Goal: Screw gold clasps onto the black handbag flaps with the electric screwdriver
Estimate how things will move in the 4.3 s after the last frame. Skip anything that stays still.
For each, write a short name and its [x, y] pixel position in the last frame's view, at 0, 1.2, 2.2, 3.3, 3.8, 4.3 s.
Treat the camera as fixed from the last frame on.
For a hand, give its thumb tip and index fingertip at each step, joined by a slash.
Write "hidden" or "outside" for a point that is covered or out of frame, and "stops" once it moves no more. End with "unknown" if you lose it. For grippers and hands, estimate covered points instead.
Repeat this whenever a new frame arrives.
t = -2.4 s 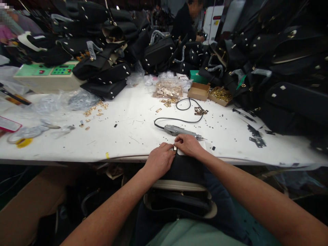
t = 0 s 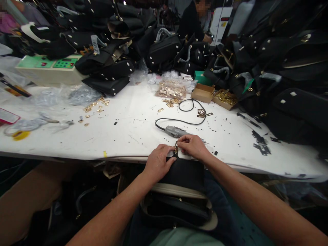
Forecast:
black handbag: [180, 189] [180, 190] [178, 187] [186, 168] [188, 167] [189, 167]
gray electric screwdriver: [179, 133] [179, 133] [179, 133] [231, 101] [258, 98] [257, 98]
gold clasp plate: [176, 152] [175, 151] [175, 148] [175, 146] stops
right hand: [179, 145]/[178, 145] [177, 148]/[178, 150] [178, 146]/[178, 149] [236, 105]/[230, 103] [248, 94]/[248, 98] [247, 93]/[246, 99]

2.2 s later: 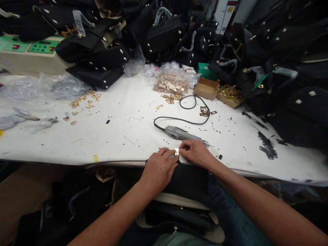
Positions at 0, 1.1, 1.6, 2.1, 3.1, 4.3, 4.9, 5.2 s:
black handbag: [180, 198] [189, 174] [191, 174] [193, 174] [184, 206] [184, 204] [183, 202] [182, 202]
gray electric screwdriver: [182, 135] [244, 100] [273, 97] [272, 97] [207, 131] [205, 125] [186, 127] [180, 125]
right hand: [181, 150]/[181, 152] [252, 106]/[244, 102] [263, 92]/[261, 96] [262, 91]/[258, 97] [194, 130]/[192, 132] [188, 124]/[189, 127] [170, 133]/[175, 139] [167, 134]/[173, 141]

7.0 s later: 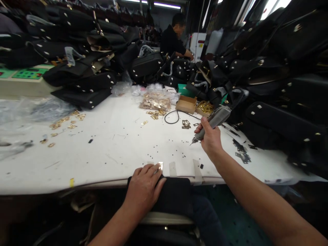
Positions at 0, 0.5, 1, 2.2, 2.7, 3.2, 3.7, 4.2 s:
black handbag: [167, 208] [164, 225] stops
gray electric screwdriver: [213, 122] [180, 144] [178, 145] [174, 145] [173, 146] [173, 146] [161, 149] [152, 154]
left hand: [163, 179]/[164, 171] [164, 181]/[164, 174] [163, 180]/[163, 175] [163, 181]/[158, 159] [164, 182]/[159, 176] [164, 180]/[161, 178] [163, 178]/[162, 176] [163, 178]/[161, 170]
right hand: [203, 118]/[202, 124] [167, 143]/[170, 147] [165, 144]/[168, 148] [159, 148]/[162, 150] [156, 150]/[160, 153] [157, 151]/[160, 155] [145, 160]/[152, 162] [140, 168]/[150, 168]

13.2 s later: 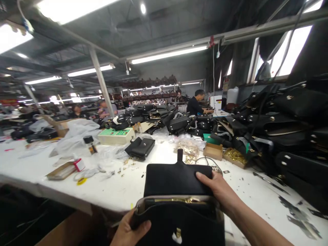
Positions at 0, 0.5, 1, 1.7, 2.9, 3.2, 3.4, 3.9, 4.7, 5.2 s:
black handbag: [179, 208] outside outside outside [201, 225] [198, 218] [199, 218] [196, 224] outside outside
gold clasp plate: [177, 164] [177, 164] [177, 164] [177, 164] [177, 164] [177, 166] [179, 168] [181, 168] [194, 192] [193, 193]
left hand: [149, 218]/[153, 207] [179, 235]/[180, 230] [205, 245]/[206, 241] [203, 238]/[205, 237] [192, 212]/[189, 221] [189, 208]/[190, 212] [189, 208]/[191, 210] [191, 204]/[190, 209] stops
right hand: [197, 173]/[192, 170] outside/[202, 239] [214, 234]/[211, 240] [225, 239]/[225, 242] [182, 164]/[181, 162] [178, 166]/[177, 167] [179, 168]/[179, 167] [182, 169]/[181, 167] [194, 193]/[196, 193] [195, 194]/[194, 193]

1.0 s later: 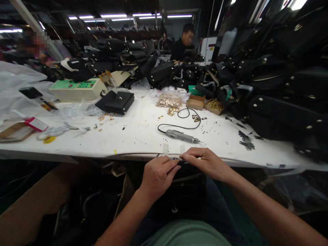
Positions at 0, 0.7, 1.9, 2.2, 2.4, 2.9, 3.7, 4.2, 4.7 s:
black handbag: [179, 195] [177, 186] [174, 152] [172, 148] [173, 149] [170, 153] [167, 171] stops
gold clasp plate: [158, 116] [158, 116] [158, 116] [157, 118] [159, 119] [161, 119] [172, 135] [170, 136] [171, 139]
left hand: [177, 166]/[178, 164] [176, 163]/[178, 162] [169, 149]/[166, 155] [167, 147]/[167, 149] [167, 147]/[169, 148] [168, 144]/[167, 148] stops
right hand: [185, 159]/[182, 163] [194, 160]/[193, 162] [161, 115]/[160, 113] [158, 118]/[157, 119] [160, 119]/[159, 118] [162, 119]/[160, 118] [172, 135]/[173, 135] [173, 136]/[172, 136] [171, 141]/[171, 141]

